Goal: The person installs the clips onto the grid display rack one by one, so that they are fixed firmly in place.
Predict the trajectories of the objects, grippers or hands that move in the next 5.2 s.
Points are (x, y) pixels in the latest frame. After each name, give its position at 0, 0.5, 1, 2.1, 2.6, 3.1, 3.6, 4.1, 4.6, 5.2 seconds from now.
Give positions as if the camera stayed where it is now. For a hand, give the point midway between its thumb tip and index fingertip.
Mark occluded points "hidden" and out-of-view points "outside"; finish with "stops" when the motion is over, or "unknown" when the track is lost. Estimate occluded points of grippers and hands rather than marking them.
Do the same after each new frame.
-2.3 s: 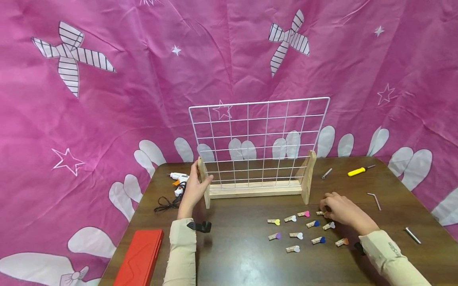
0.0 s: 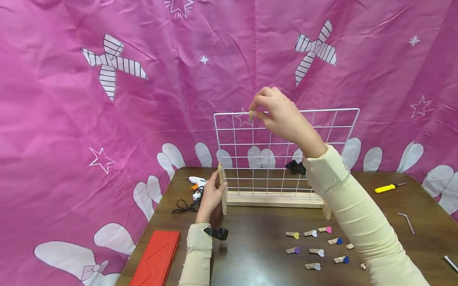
yellow heart wooden clip: (251, 116) (220, 106) (215, 111) stops
yellow heart wooden clip: (293, 234) (293, 234) (293, 234) (293, 234) (293, 234) (293, 234) (293, 234) (291, 234) (290, 234) (287, 224)
right hand: (250, 114) (220, 105) (216, 109) (258, 121) (279, 153) (293, 190) (293, 225) (292, 236) (293, 236) (289, 226)

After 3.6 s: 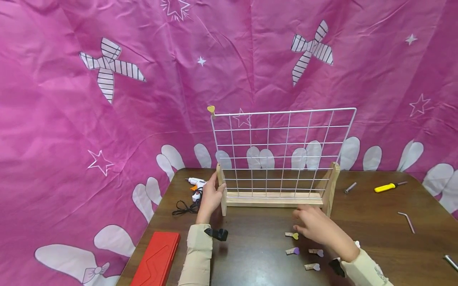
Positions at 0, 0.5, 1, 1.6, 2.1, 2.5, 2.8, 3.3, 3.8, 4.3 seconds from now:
yellow heart wooden clip: (292, 235) (290, 234) (290, 234) (286, 224) (282, 205) (275, 188) (266, 173) (248, 137) (235, 110) (228, 109)
right hand: (291, 225) (291, 236) (292, 237) (288, 226) (285, 206) (277, 189) (265, 173) (246, 136) (238, 107) (229, 104)

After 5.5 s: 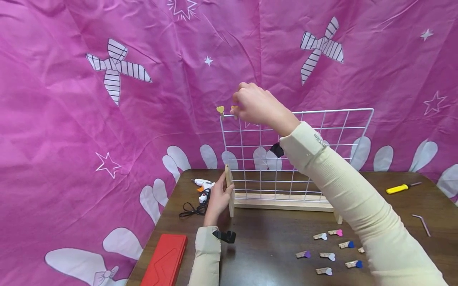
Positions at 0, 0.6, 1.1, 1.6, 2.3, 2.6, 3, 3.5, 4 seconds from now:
pink heart wooden clip: (336, 233) (336, 233) (336, 233) (336, 233) (336, 233) (336, 231) (338, 232) (329, 212) (311, 171)
right hand: (234, 110) (271, 120) (303, 159) (320, 200) (337, 232) (338, 236) (338, 232) (326, 210) (311, 167)

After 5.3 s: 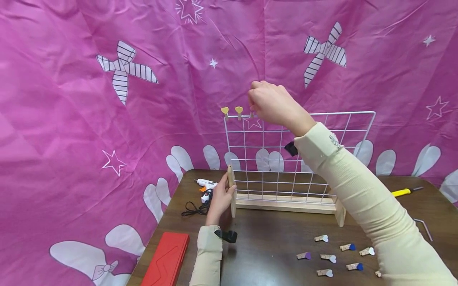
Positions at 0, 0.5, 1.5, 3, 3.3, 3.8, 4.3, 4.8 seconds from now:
white heart wooden clip: (321, 238) (321, 238) (321, 238) (321, 238) (321, 238) (320, 237) (320, 236) (309, 203)
right hand: (254, 106) (258, 106) (263, 109) (317, 226) (321, 237) (322, 238) (321, 237) (309, 200)

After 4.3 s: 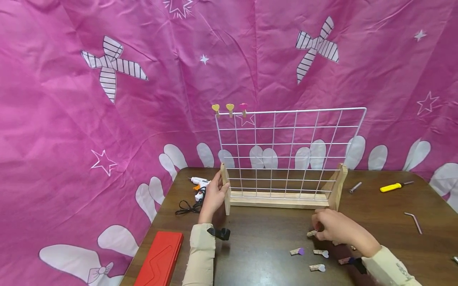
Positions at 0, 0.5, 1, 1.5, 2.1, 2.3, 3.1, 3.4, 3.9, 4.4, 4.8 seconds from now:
white heart wooden clip: (313, 233) (302, 200) (286, 163) (273, 123) (260, 105) stops
right hand: (314, 233) (301, 198) (290, 161) (276, 118) (263, 98) (261, 101) (282, 115) (296, 134) (319, 182) (333, 223) (344, 242)

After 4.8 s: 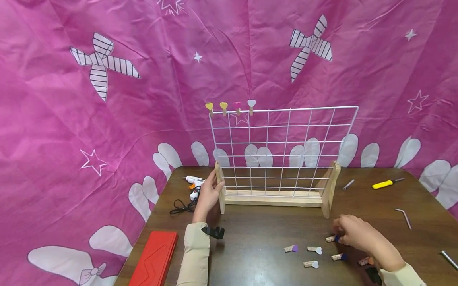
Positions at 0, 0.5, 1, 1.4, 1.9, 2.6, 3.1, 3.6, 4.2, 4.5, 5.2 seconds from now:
dark blue heart wooden clip: (333, 238) (332, 239) (329, 239) (318, 217) (306, 181) (277, 120) (265, 105) stops
right hand: (338, 239) (338, 243) (333, 240) (319, 216) (308, 180) (282, 116) (269, 100) (266, 103) (288, 131) (292, 161) (292, 217)

